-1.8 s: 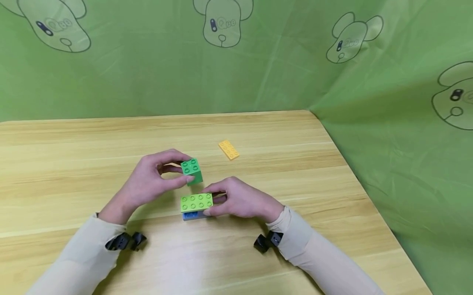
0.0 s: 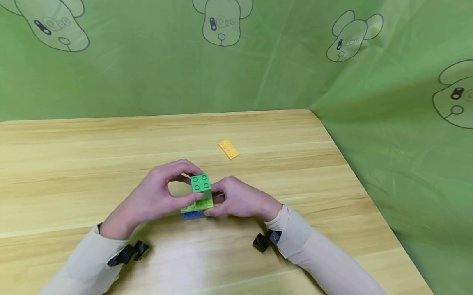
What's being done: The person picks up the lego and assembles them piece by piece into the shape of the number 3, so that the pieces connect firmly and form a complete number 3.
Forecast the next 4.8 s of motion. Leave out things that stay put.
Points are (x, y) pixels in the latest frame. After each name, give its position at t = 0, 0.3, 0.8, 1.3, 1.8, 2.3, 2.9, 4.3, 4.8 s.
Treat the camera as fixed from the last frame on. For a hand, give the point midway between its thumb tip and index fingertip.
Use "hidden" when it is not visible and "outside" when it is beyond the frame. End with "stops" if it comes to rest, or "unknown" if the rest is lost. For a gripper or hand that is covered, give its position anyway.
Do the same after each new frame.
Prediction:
green square lego brick: (201, 186) (204, 190) (204, 193) stops
left hand: (216, 188) (217, 192) (219, 195) (220, 198) (219, 199) (218, 200) (218, 201) (224, 149) (228, 145)

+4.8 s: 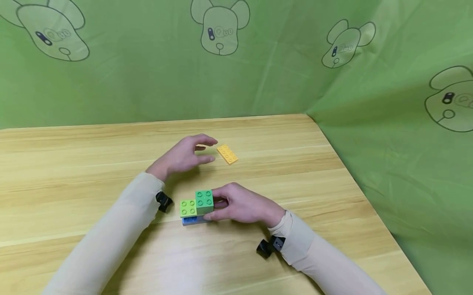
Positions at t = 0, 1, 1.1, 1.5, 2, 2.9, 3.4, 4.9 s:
yellow flat lego plate: (228, 154) (228, 154) (228, 154) (227, 154) (227, 155) (215, 152) (204, 154) (184, 162)
left hand: (228, 150) (235, 149) (237, 150) (240, 152) (236, 155) (224, 152) (213, 152) (190, 161)

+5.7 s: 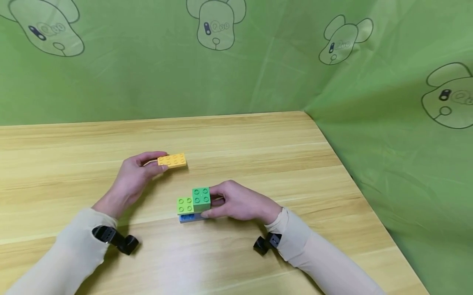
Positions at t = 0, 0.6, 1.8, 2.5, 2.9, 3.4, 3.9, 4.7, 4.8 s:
yellow flat lego plate: (172, 161) (169, 160) (168, 163) (168, 166) (168, 168) (169, 169) (171, 168) (175, 176) (176, 177)
left hand: (179, 160) (176, 161) (176, 164) (175, 166) (175, 168) (176, 168) (177, 168) (182, 174) (182, 175)

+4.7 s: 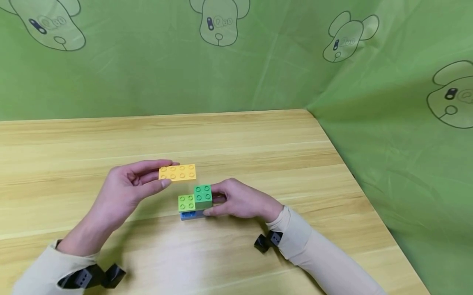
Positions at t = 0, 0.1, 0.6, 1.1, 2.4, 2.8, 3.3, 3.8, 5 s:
yellow flat lego plate: (177, 173) (178, 174) (175, 175) (180, 180) (192, 189) (193, 190) stops
left hand: (184, 172) (184, 173) (182, 174) (186, 179) (199, 189) (201, 191) stops

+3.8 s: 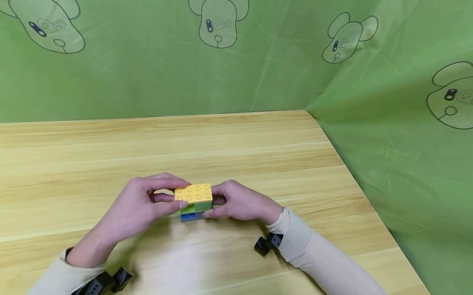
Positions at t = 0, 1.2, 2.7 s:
green square lego brick: (203, 205) (200, 206) (203, 178)
yellow flat lego plate: (194, 193) (194, 194) (196, 164)
blue and lime lego stack: (193, 214) (194, 214) (197, 205)
right hand: (212, 208) (212, 195) (215, 166)

